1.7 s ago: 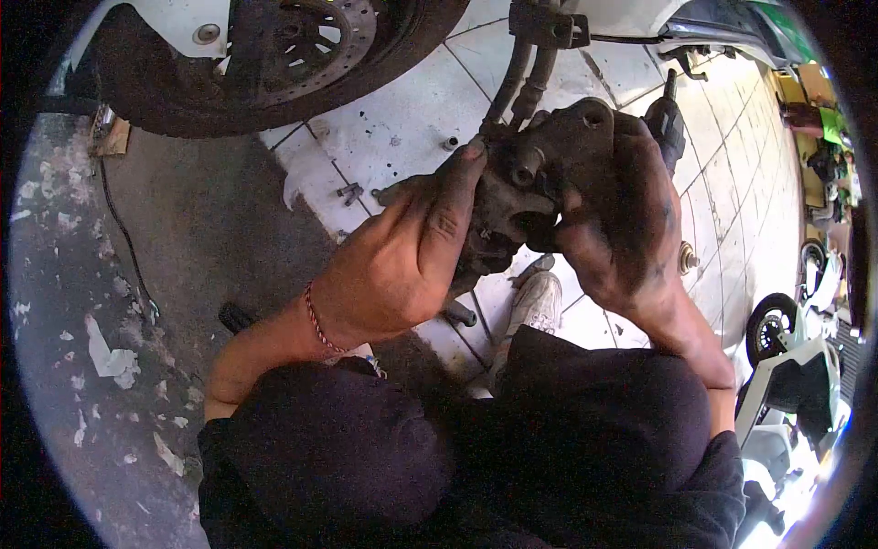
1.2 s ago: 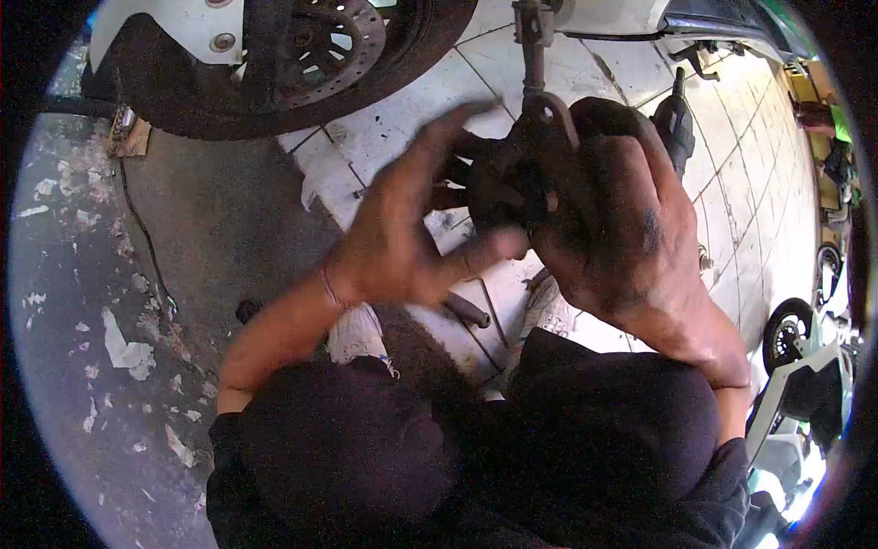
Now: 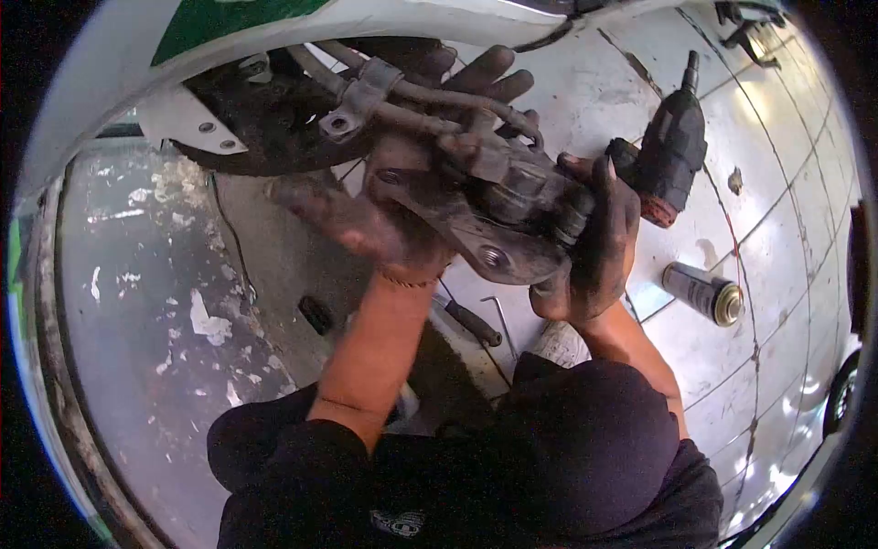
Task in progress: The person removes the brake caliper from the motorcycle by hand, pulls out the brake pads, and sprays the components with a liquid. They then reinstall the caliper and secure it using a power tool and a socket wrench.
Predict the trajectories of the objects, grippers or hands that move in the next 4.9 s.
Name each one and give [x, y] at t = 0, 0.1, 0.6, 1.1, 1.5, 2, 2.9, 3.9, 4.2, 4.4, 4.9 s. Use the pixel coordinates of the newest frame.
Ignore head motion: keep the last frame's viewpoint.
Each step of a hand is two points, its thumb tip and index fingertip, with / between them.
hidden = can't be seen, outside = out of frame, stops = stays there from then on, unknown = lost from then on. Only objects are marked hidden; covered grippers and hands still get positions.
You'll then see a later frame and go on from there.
brake caliper with mounting bracket: [505, 203] [498, 197] [505, 186] [519, 184] [507, 195] [523, 165] [545, 155] [532, 163] [536, 157] [530, 164] [527, 169]
left hand: [270, 183]/[446, 47] [278, 201]/[433, 66] [347, 157]/[450, 70] [385, 159]/[456, 86] [374, 199]/[479, 76] [474, 120]/[490, 108] [430, 185]/[483, 91] [419, 198]/[476, 86] [414, 185]/[485, 87] [393, 180]/[484, 83] [443, 121]/[483, 95]
right hand: [526, 250]/[603, 154] [525, 243]/[606, 140] [539, 238]/[584, 150] [551, 211]/[583, 151] [516, 252]/[595, 153] [542, 192]/[561, 169] [602, 164]/[612, 128] [540, 232]/[613, 217] [548, 223]/[606, 211] [546, 225]/[603, 214] [545, 258]/[558, 224]

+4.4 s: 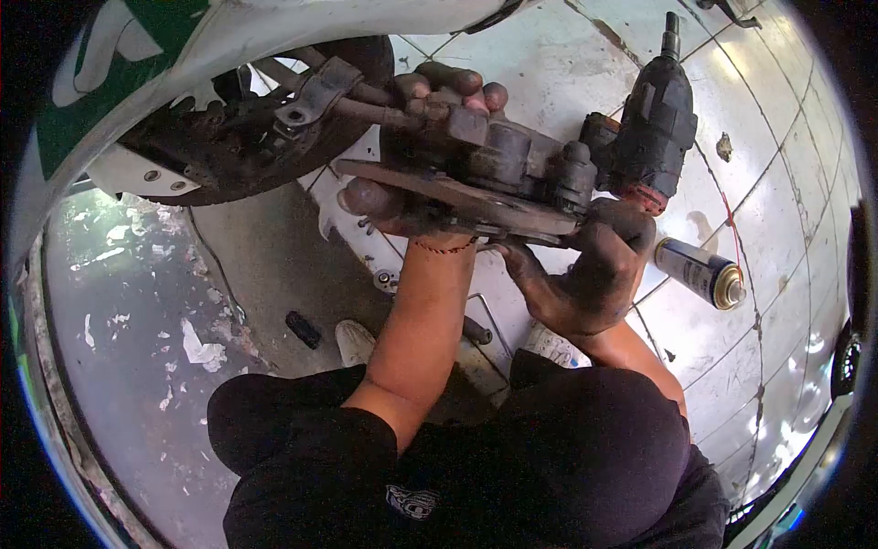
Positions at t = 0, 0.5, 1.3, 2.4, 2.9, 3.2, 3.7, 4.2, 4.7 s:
brake caliper with mounting bracket: [483, 172] [479, 181] [456, 199] [240, 351] [207, 298] [216, 247] [227, 237] [223, 236] [221, 250]
left hand: [327, 215]/[412, 82] [368, 140]/[411, 99] [311, 180]/[416, 84] [266, 367]/[218, 335] [220, 328]/[209, 263] [228, 279]/[226, 204] [272, 279]/[206, 196] [268, 284]/[209, 211] [274, 292]/[212, 240]
right hand: [515, 235]/[579, 222] [516, 276]/[524, 241] [490, 303]/[476, 120] [261, 404]/[218, 285] [180, 333]/[204, 214] [185, 279]/[209, 160] [190, 246]/[229, 148] [192, 270]/[226, 148] [187, 291]/[221, 149]

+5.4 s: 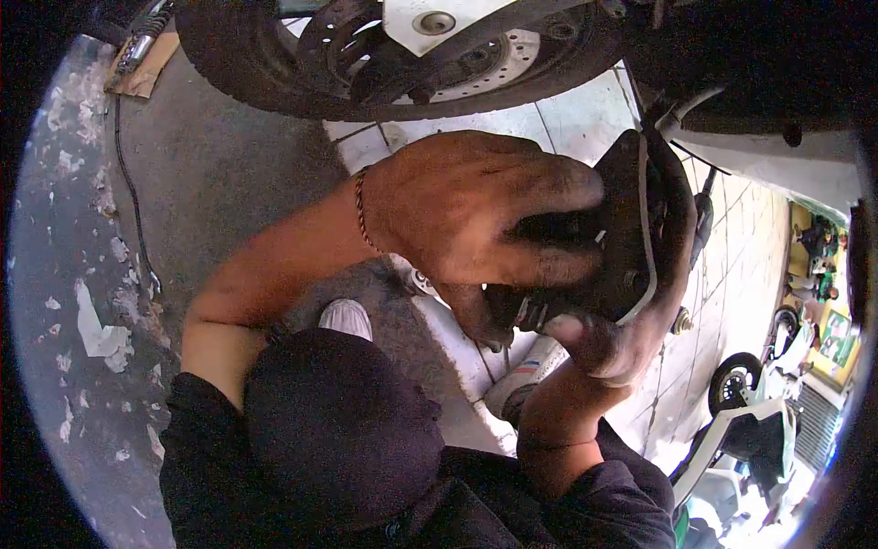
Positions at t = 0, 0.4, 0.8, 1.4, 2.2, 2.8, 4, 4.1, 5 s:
brake caliper with mounting bracket: [597, 247] [593, 249] [590, 242] [553, 123] [556, 103] [556, 99] [531, 84] stops
left hand: [502, 306]/[560, 259] [482, 309]/[581, 246] [492, 284]/[584, 223] [486, 121]/[490, 134] [516, 142]/[532, 118] [498, 143]/[496, 85] [228, 96]/[202, 91] [183, 45]/[177, 22] outside
right hand: [555, 323]/[646, 145] [584, 322]/[640, 141] [669, 254]/[629, 172] [609, 118]/[593, 102] [614, 103]/[613, 88] [603, 95]/[610, 80] [540, 67]/[591, 78] [539, 70]/[590, 78] [541, 69]/[568, 60]

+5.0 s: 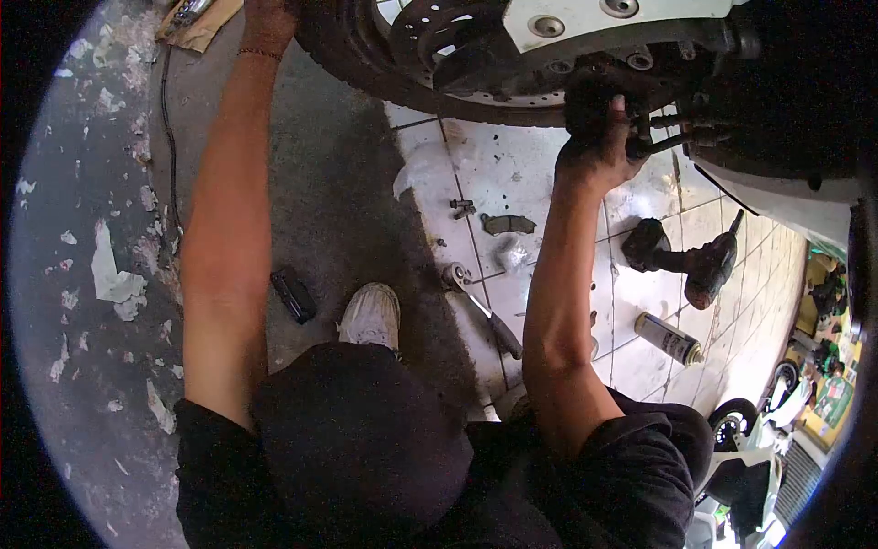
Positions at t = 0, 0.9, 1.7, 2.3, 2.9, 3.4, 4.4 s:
brake caliper with mounting bracket: [601, 107] [597, 104] [583, 107] [591, 104] [588, 88] [592, 86] hidden
left hand: outside outside outside outside outside outside [385, 149]/[378, 128]
right hand: [615, 96]/[635, 91] [620, 97]/[629, 94] [584, 89]/[619, 97] [535, 97]/[622, 108] [570, 106]/[627, 94] [578, 98]/[644, 87] [596, 164]/[640, 161]

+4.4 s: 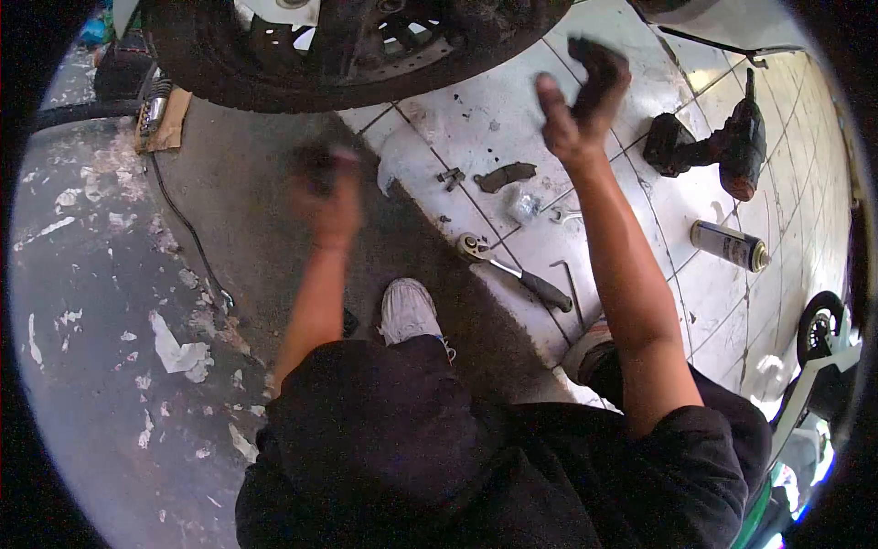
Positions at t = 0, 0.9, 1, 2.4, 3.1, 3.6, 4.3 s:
brake caliper with mounting bracket: hidden [455, 4] [455, 4] [477, 4] [455, 11] [452, 3] [460, 5]
short metal bolt: [449, 174] [485, 132] [484, 86] outside outside stops
left hand: [339, 161]/[321, 147] [434, 197]/[429, 185] [435, 207]/[432, 193] outside outside outside outside
right hand: [523, 78]/[575, 49] [485, 127]/[489, 131] [499, 91]/[498, 92] [516, 5]/outside [445, 16]/outside [447, 7]/outside [454, 32]/outside

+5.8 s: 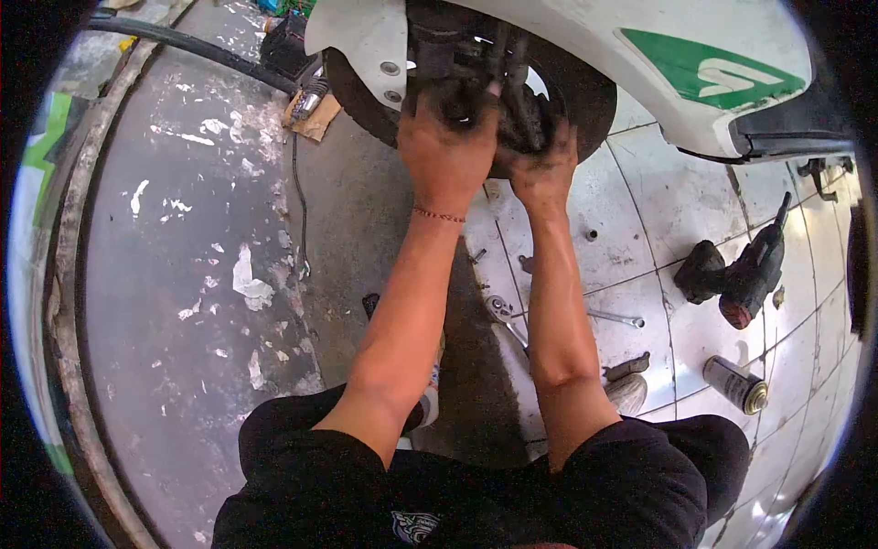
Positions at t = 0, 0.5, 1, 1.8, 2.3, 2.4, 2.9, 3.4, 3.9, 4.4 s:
brake caliper with mounting bracket: [521, 121] [512, 119] [514, 106] [510, 103] [512, 101] [514, 103] [507, 102] [512, 101] [515, 102] [510, 112]
short metal bolt: [488, 85] [472, 81] [474, 81] [471, 82] [475, 82] [475, 82] [472, 81] [474, 81] [479, 90] hidden
left hand: [486, 87]/[475, 81] [479, 86]/[472, 91] [477, 84]/[464, 82] [480, 87]/[464, 82] [488, 89]/[468, 79] [490, 88]/[472, 80] [480, 87]/[469, 82] [479, 81]/[470, 81] [478, 96]/[463, 82] [383, 252]/[372, 233]
right hand: [497, 139]/[540, 101] [510, 136]/[539, 87] [496, 110]/[496, 77] [490, 106]/[498, 78] [498, 107]/[501, 85] [503, 108]/[500, 82] [496, 107]/[501, 85] [499, 107]/[505, 89] [500, 114]/[507, 89] [551, 153]/[556, 139]

